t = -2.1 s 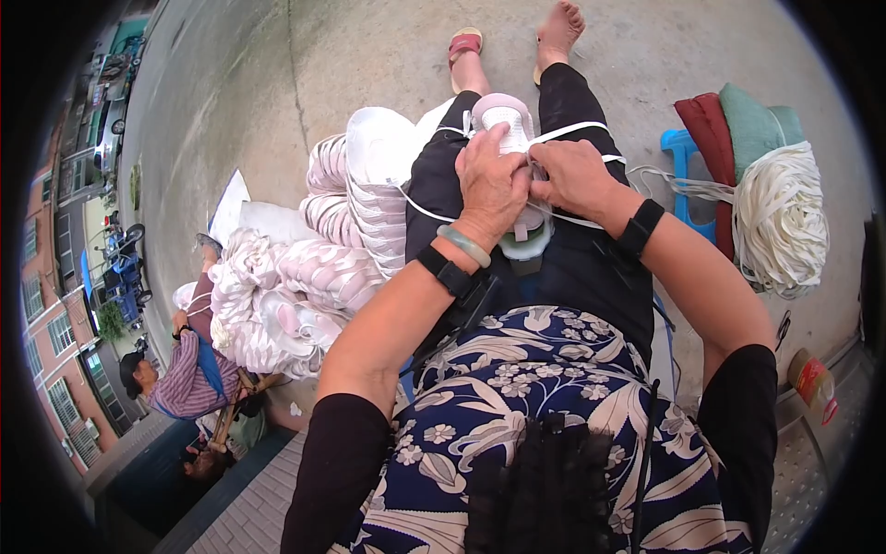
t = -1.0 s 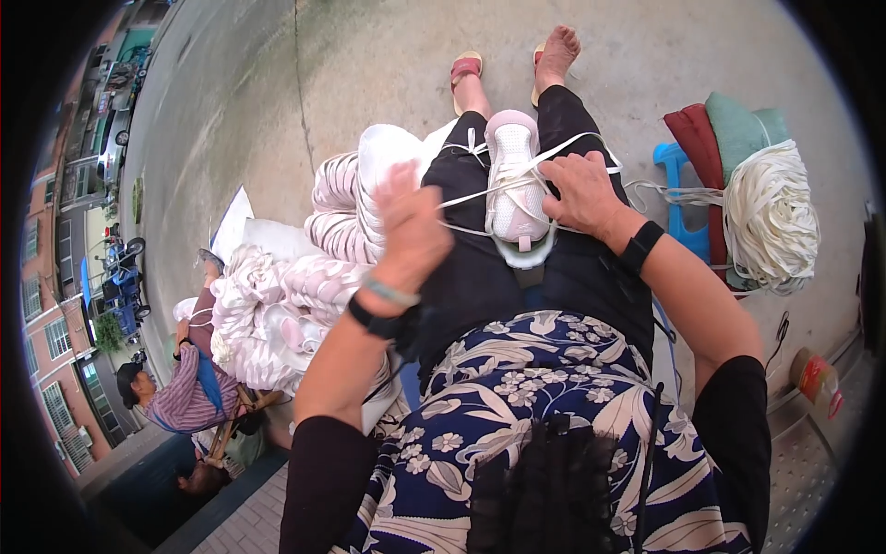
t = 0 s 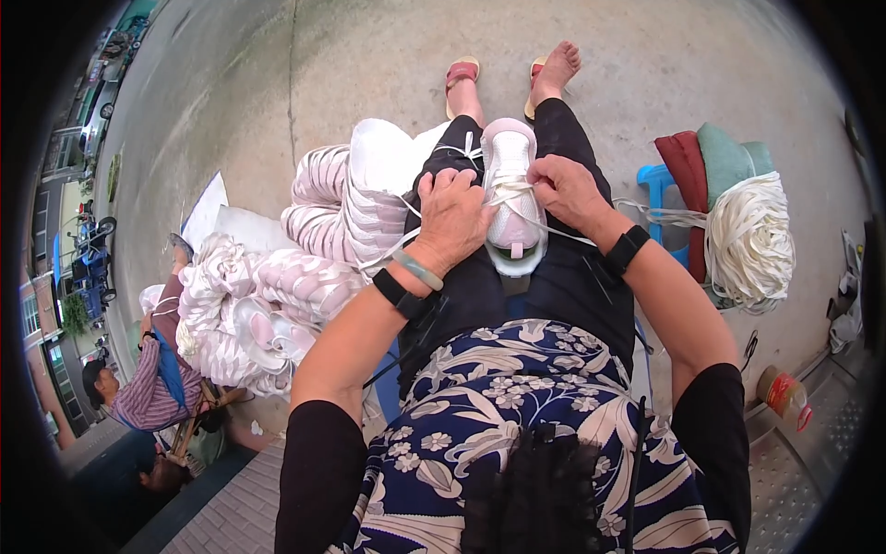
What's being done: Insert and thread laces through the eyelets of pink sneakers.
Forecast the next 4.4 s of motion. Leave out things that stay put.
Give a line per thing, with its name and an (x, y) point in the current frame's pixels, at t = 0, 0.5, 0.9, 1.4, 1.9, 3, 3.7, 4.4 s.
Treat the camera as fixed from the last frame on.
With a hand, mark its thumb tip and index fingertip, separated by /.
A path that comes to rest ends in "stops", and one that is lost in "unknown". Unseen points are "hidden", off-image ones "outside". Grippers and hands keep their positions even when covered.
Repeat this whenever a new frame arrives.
left hand: (491, 210)/(479, 203) (494, 212)/(480, 210) (493, 210)/(481, 210) (489, 209)/(481, 208) (406, 233)/(398, 238) (373, 230)/(373, 228) (400, 240)/(399, 222) (369, 231)/(378, 231)
right hand: (541, 184)/(540, 177) (537, 189)/(537, 182) (536, 186)/(537, 187) (536, 184)/(542, 187) (532, 184)/(537, 183) (548, 224)/(548, 212) (603, 230)/(605, 231) (676, 238)/(675, 235)

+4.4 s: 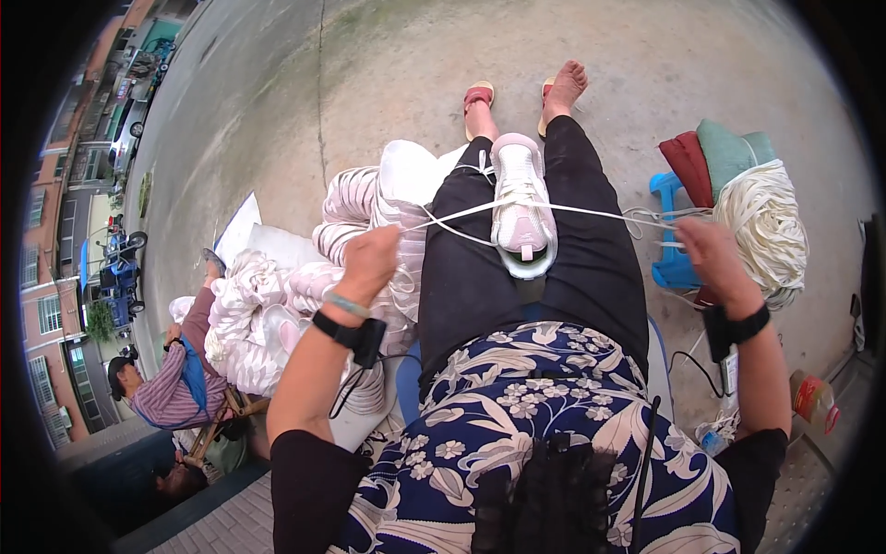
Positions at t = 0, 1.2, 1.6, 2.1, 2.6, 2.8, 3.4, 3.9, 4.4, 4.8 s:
left hand: (393, 237)/(401, 238) (493, 231)/(490, 243) (491, 179)/(498, 190) (482, 198)/(480, 213) (479, 197)/(478, 202) (479, 193)/(481, 198) (487, 200)/(489, 203) stops
right hand: (682, 233)/(681, 230) (562, 221)/(562, 228) (546, 193)/(547, 199) (549, 195)/(549, 201) (549, 202)/(549, 207) (550, 203)/(555, 206) (546, 206)/(548, 208) (545, 204)/(551, 204) (547, 201)/(555, 204) (550, 203)/(559, 209)

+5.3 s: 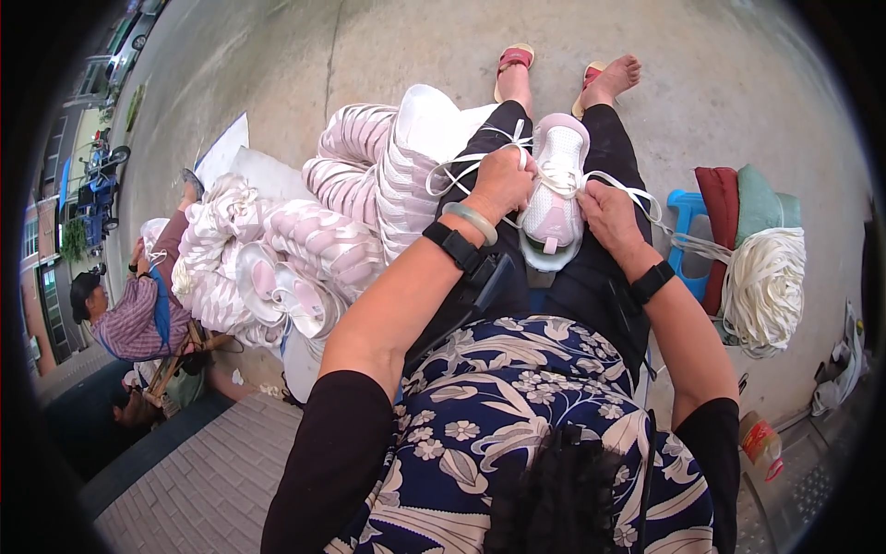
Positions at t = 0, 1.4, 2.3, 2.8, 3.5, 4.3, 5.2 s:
white flat shoelace: (556, 176) (553, 174) (545, 191) (551, 179) (533, 169) stops
left hand: (531, 174)/(532, 173) (572, 204)/(568, 202) (383, 289)/(377, 292) (535, 204)/(523, 188) (529, 200)/(518, 197) (523, 195)/(519, 185) (522, 194)/(523, 179)
right hand: (578, 194)/(587, 203) (582, 209)/(588, 207) (568, 216)/(585, 208) (569, 218)/(588, 216) (538, 196)/(542, 193) (538, 195)/(536, 185) (534, 190)/(538, 191)

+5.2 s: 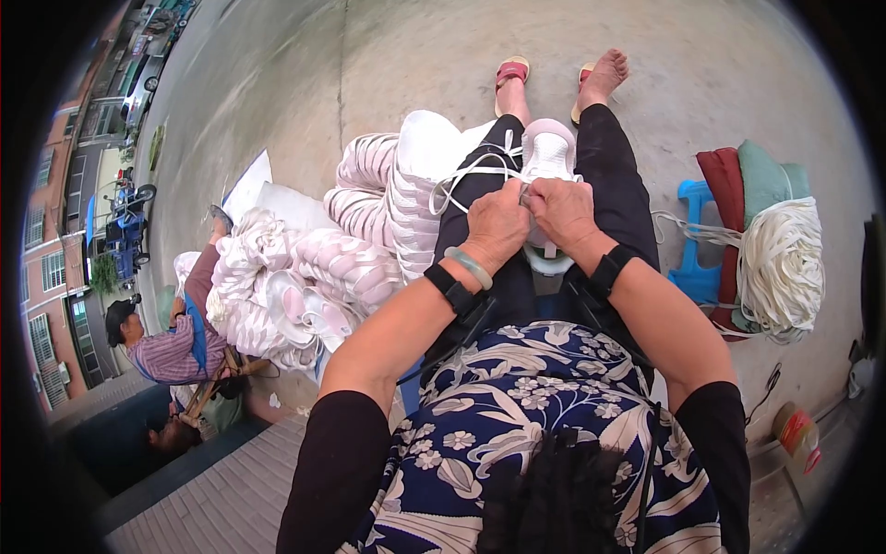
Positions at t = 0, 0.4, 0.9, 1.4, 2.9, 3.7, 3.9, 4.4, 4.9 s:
white flat shoelace: (526, 176) (553, 196) (549, 192) (551, 191) (550, 192) (547, 189) (552, 186) (549, 193) (553, 198)
left hand: (520, 204)/(520, 189) (523, 210)/(521, 200) (504, 183)/(493, 171) (521, 176)/(521, 174) (524, 212)/(521, 185) (529, 260)/(521, 246) (519, 262)/(511, 252) (456, 288)/(444, 301) (439, 280)/(434, 295)
right hand: (531, 198)/(536, 199) (681, 274)/(689, 276) (679, 267)/(684, 257) (600, 232)/(600, 215) (647, 260)/(655, 258) (576, 186)/(566, 174) (584, 185)/(587, 183) (588, 186)/(588, 184) (582, 194)/(580, 200)

